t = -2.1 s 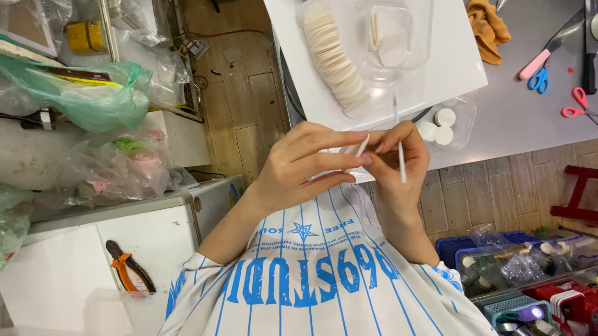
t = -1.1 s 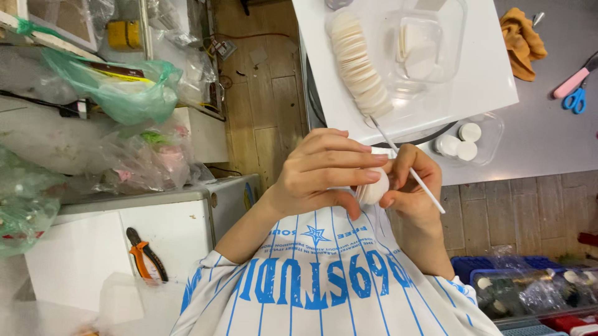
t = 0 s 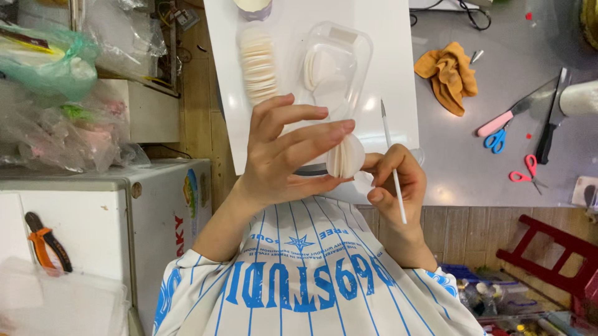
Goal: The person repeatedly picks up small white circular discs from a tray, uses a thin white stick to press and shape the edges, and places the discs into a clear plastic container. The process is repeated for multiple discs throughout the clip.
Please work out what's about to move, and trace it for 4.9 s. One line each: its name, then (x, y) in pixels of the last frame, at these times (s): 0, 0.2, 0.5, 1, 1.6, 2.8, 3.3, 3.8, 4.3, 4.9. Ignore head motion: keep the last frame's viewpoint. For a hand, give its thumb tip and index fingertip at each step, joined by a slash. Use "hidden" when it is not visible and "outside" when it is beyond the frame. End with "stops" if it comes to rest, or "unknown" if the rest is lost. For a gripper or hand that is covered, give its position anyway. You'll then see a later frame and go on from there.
thin white brush: (393, 163) (404, 149) (402, 155) (403, 173) (402, 143) (371, 160) (383, 184) (392, 187) (397, 166) (395, 163)
bundle of folded white paper discs: (345, 156) (358, 161) (357, 164) (355, 170) (356, 166) (275, 152) (338, 179) (348, 178) (357, 156) (356, 154)
left hand: (350, 174)/(342, 137) (357, 180)/(355, 139) (363, 185)/(357, 155) (358, 187)/(348, 150) (362, 183)/(351, 141) (270, 154)/(263, 148) (312, 101)/(302, 87) (309, 99)/(306, 77) (309, 77)/(316, 76) (316, 64)/(313, 68)
right hand: (371, 192)/(382, 179) (374, 180)/(390, 170) (361, 177)/(388, 168) (379, 192)/(385, 178) (365, 163)/(389, 157) (327, 173)/(336, 146) (350, 178)/(353, 169) (357, 175)/(362, 171) (365, 153)/(366, 152) (365, 149)/(367, 150)

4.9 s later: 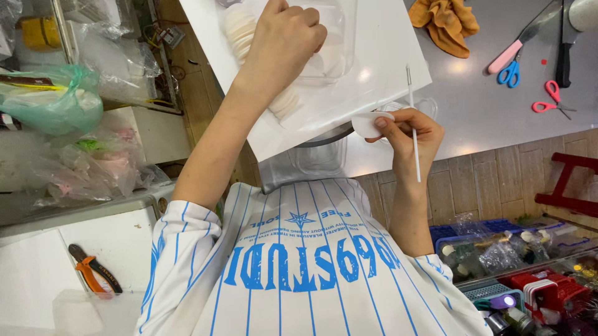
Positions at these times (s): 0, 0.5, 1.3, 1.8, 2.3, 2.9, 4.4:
thin white brush: (413, 124) (414, 125) (407, 116) (404, 122) (398, 116) (417, 125) (351, 130)
bundle of folded white paper discs: (370, 124) (371, 125) (365, 113) (363, 123) (360, 109) (374, 125) (328, 152)
white paper disc: hidden hidden hidden hidden (336, 116) (306, 121) (328, 152)
left hand: (309, 41)/(306, 46) (302, 53)/(304, 51) (319, 78)/(321, 61) (318, 87)/(316, 75) (331, 111)/(325, 103) (301, 119)/(295, 108) (317, 146)/(312, 125)
right hand: (378, 117)/(380, 117) (379, 120)/(381, 119) (373, 107)/(375, 109) (371, 116)/(372, 117) (365, 106)/(366, 108) (374, 125)/(374, 120) (359, 133)/(344, 140)

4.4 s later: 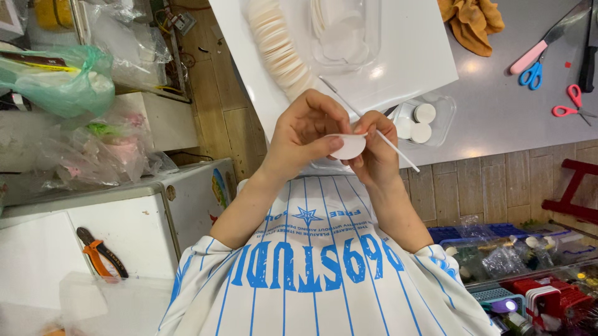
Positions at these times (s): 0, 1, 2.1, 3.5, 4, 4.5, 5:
thin white brush: (370, 125) (391, 131) outside (380, 146) outside (351, 120) (357, 121)
bundle of folded white paper discs: (347, 147) (334, 148) (222, 138) (286, 134) (234, 100) (254, 114) (260, 117)
left hand: (338, 140)/(333, 118) (335, 169)/(311, 138) (211, 157)/(214, 135) (256, 143)/(274, 123) (244, 119)/(210, 77) (249, 114)/(249, 87) (243, 104)/(254, 84)
right hand: (378, 129)/(362, 136) (348, 144)/(354, 135) outside (311, 151)/(322, 116) outside (310, 117)/(303, 105) (312, 116)/(302, 107)

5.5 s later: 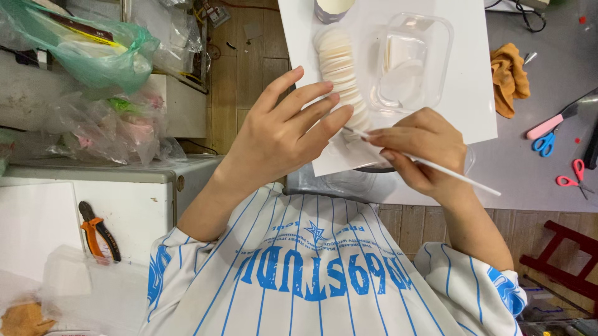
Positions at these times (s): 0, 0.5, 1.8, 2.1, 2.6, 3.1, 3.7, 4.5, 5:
thin white brush: (426, 162) (410, 171) (459, 187) (474, 174) (469, 145) (467, 144) (465, 143) (457, 156) (437, 153)
bundle of folded white paper discs: (338, 136) (342, 138) (430, 169) (436, 160) (423, 128) (427, 127) (425, 128) (413, 149) (396, 160)
white paper disc: hidden hidden hidden (431, 72) (425, 122) (425, 123) (423, 124) hidden hidden
left hand: (324, 120)/(347, 106) (334, 123)/(356, 108) (387, 70)/(391, 61) (411, 74)/(404, 72) (414, 127)/(408, 128) (414, 129)/(407, 132) (413, 131)/(408, 131) (412, 149)/(404, 122) (391, 154)/(395, 155)
right hand: (378, 149)/(372, 138) (377, 156)/(373, 145) (426, 178)/(442, 180) (442, 164)/(454, 164) (433, 130)/(445, 130) (431, 130)/(443, 130) (430, 130)/(441, 131) (417, 150)/(432, 150) (390, 161)/(410, 156)

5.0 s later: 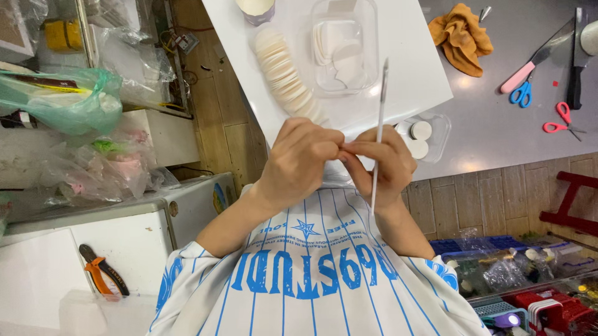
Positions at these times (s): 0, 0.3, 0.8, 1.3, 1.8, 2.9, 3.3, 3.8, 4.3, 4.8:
thin white brush: (379, 137) (362, 161) (370, 158) (407, 120) (336, 148) (367, 161) (380, 164) (405, 156) (415, 156) (414, 155)
bundle of folded white paper discs: (340, 152) (337, 168) (332, 168) (315, 136) (309, 131) (327, 162) (341, 157) (365, 154) (379, 148) (379, 147)
left hand: (334, 148)/(331, 149) (321, 167)/(320, 167) (319, 166)/(313, 159) (310, 141)/(306, 134) (299, 136)/(295, 131) (313, 155)/(316, 147) (331, 166)/(325, 156) (355, 128)/(353, 114) (346, 61)/(344, 60) (348, 57)/(345, 55)
right hand: (338, 154)/(354, 146) (330, 169)/(342, 161) (352, 152)/(355, 153) (374, 118)/(381, 115) (319, 143)/(322, 142) (345, 158)/(343, 148) (356, 160)/(361, 146) (376, 154)/(384, 151) (388, 152)/(395, 148) (388, 150)/(394, 146)

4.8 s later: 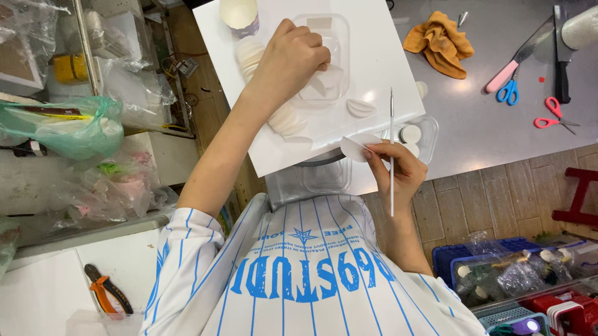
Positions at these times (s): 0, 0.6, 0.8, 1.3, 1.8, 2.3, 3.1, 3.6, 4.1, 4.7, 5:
thin white brush: (392, 153) (389, 153) (388, 153) (387, 154) (387, 153) (351, 184) (348, 151) (360, 147) (384, 149) (365, 154) (367, 157)
bundle of folded white paper discs: (358, 147) (356, 147) (355, 147) (354, 147) (353, 147) (319, 182) (318, 156) (331, 147) (349, 156) (332, 155) (332, 151)
white paper disc: hidden hidden hidden hidden hidden hidden (313, 47) (310, 150) (312, 150) (326, 148) (330, 148)
left hand: (322, 64)/(319, 63) (313, 56)/(315, 58) (315, 58)/(315, 60) (315, 57)/(313, 62) (316, 58)/(313, 62) (315, 56)/(313, 62) (307, 37)/(306, 33) (314, 144)/(304, 133) (315, 148)/(301, 133) (329, 151)/(326, 124) (329, 154)/(328, 123)
right hand: (367, 150)/(372, 146) (365, 150)/(370, 145) (364, 150)/(368, 146) (363, 150)/(368, 146) (362, 150)/(367, 145) (330, 183)/(331, 175) (327, 158)/(331, 153) (339, 152)/(345, 145) (352, 156)/(361, 137) (341, 166)/(347, 152) (344, 161)/(348, 152)

